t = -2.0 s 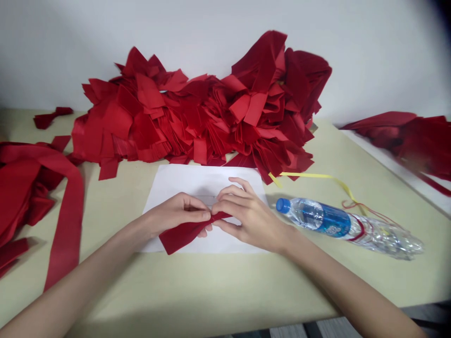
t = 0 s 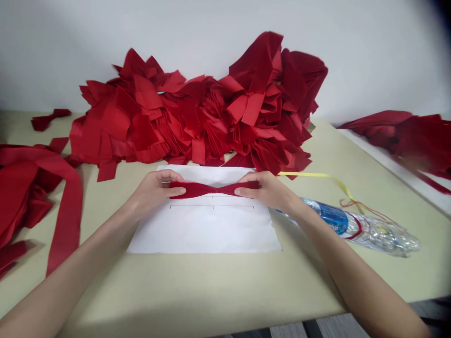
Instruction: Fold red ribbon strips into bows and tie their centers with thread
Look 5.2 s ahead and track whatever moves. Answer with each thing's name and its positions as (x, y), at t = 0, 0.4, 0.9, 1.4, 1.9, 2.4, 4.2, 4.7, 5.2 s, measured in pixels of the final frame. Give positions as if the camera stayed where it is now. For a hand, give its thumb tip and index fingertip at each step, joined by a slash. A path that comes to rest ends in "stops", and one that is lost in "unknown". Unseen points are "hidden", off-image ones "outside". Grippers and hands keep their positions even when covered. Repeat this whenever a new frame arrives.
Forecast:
folded red ribbon bow: (214, 190) (213, 190) (214, 189) (212, 191) (211, 190) (211, 189) (399, 193) stops
red ribbon strip: (73, 189) (73, 189) (73, 189) (73, 189) (73, 189) (73, 189) (62, 190) (58, 190) (65, 227)
left hand: (187, 189)/(183, 184) (183, 190)/(179, 185) (179, 189)/(176, 183) (178, 189)/(174, 180) (176, 187)/(172, 178) (177, 185)/(172, 179) (77, 206)/(65, 203) (82, 192)/(70, 183) (103, 231)/(100, 187)
right hand: (237, 189)/(239, 192) (242, 187)/(243, 185) (250, 188)/(247, 179) (247, 190)/(246, 180) (249, 188)/(248, 183) (252, 188)/(246, 190) unknown

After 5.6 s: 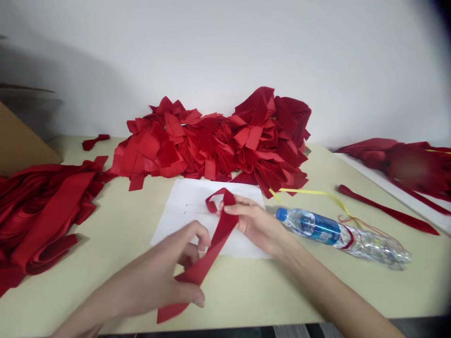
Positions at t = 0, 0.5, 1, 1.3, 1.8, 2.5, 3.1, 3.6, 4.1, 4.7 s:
red ribbon strip: (222, 230) (200, 193) (223, 196) (214, 207) (215, 210) (217, 223) (220, 209) (216, 201) (218, 198) (219, 196)
left hand: (201, 298)/(206, 253) (153, 213)/(154, 213) (159, 209)/(158, 211) (206, 215)/(210, 219) (201, 204)/(204, 222) (202, 214)/(201, 205) (189, 202)/(176, 209) (183, 200)/(171, 206) (184, 200)/(169, 209) (187, 202)/(178, 208)
right hand: (227, 209)/(221, 202) (268, 181)/(266, 173) (285, 178)/(292, 181) (231, 210)/(227, 202) (215, 227)/(210, 225) (222, 229)/(226, 232) (249, 220)/(240, 197) (251, 196)/(249, 200) (257, 193)/(257, 191) (258, 191)/(260, 190)

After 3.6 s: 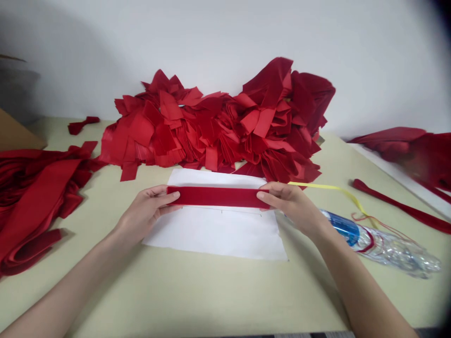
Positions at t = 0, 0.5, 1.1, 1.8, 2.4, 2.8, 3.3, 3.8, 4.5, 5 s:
red ribbon strip: (218, 197) (220, 193) (222, 191) (215, 197) (213, 220) (213, 206) (218, 216) (214, 217) (203, 216) (202, 218)
left hand: (180, 194)/(166, 201) (180, 195)/(163, 205) (184, 197)/(173, 204) (177, 195)/(175, 189) (210, 226)/(200, 225) (166, 196)/(146, 200) (171, 194)/(176, 204) (190, 215)/(194, 213) (191, 224)/(195, 214) (191, 225)/(193, 218)
right hand: (260, 193)/(257, 196) (267, 188)/(265, 185) (268, 186)/(270, 184) (256, 194)/(265, 199) (210, 238)/(213, 216) (254, 193)/(256, 194) (258, 194)/(261, 188) (256, 203)/(250, 190) (214, 225)/(212, 216) (215, 225)/(209, 217)

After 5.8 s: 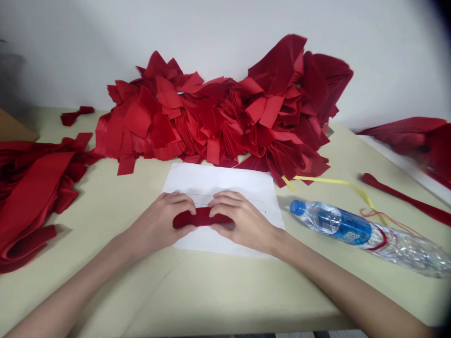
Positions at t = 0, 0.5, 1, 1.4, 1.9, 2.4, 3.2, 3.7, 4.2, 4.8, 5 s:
red ribbon strip: (203, 217) (205, 217) (206, 216) (206, 218) (206, 216) (207, 217) (212, 216) (207, 219) (205, 219) (210, 217) (209, 217)
left hand: (195, 224)/(195, 218) (199, 221)/(203, 218) (201, 204)/(206, 214) (204, 204)/(210, 210) (202, 201)/(210, 210) (205, 210)/(210, 213) (205, 210)/(207, 217) (206, 206)/(207, 217) (205, 208)/(207, 216) (204, 207)/(207, 210) (204, 209)/(208, 214)
right hand: (214, 224)/(211, 219) (214, 223)/(209, 220) (239, 186)/(231, 187) (217, 226)/(213, 216) (216, 222)/(213, 217) (216, 222)/(212, 220) (237, 194)/(230, 193) (215, 210)/(211, 216) (212, 215)/(211, 224) (217, 209)/(214, 211) (218, 210)/(216, 213)

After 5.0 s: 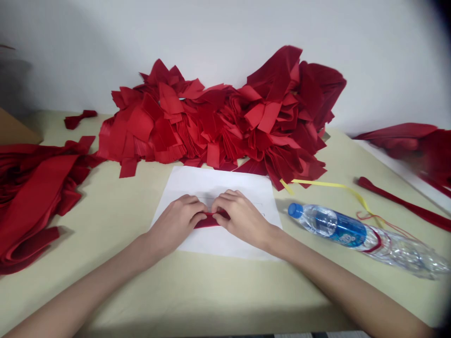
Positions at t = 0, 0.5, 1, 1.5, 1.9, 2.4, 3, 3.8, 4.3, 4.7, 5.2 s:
red ribbon strip: (209, 220) (211, 209) (213, 231) (211, 229) (212, 228) (212, 228) (211, 230) (211, 231) (211, 230) (213, 229) (209, 226)
left hand: (204, 211)/(208, 216) (204, 213)/(207, 218) (207, 232)/(212, 241) (205, 223)/(207, 230) (201, 226)/(203, 239) (206, 231)/(203, 239) (207, 225)/(199, 235) (201, 240)/(202, 245) (205, 233)/(202, 240) (206, 227)/(201, 235) (205, 222)/(204, 233)
right hand: (218, 213)/(215, 215) (219, 213)/(216, 216) (219, 233)/(214, 238) (220, 224)/(217, 228) (221, 230)/(221, 237) (218, 231)/(222, 233) (219, 228)/(218, 231) (222, 239)/(224, 239) (216, 229)/(220, 231) (214, 239)/(217, 229) (214, 229)/(219, 226)

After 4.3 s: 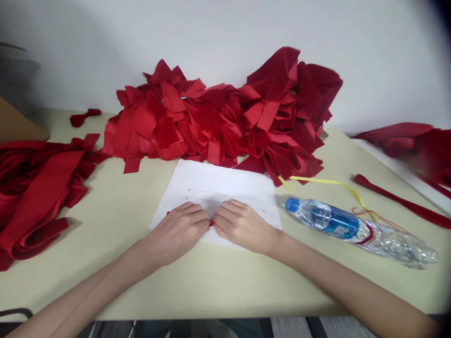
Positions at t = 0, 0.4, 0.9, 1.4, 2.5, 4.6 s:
red ribbon strip: (211, 223) (214, 221) (210, 218) (212, 219) (216, 207) (228, 236)
left hand: (206, 225)/(203, 231) (207, 219)/(202, 227) (206, 215)/(205, 225) (210, 219)/(205, 225) (211, 205)/(215, 214) (229, 236)/(235, 237)
right hand: (217, 221)/(220, 224) (215, 230)/(217, 221) (214, 221)/(219, 219) (215, 217)/(217, 222) (234, 198)/(232, 201) unknown

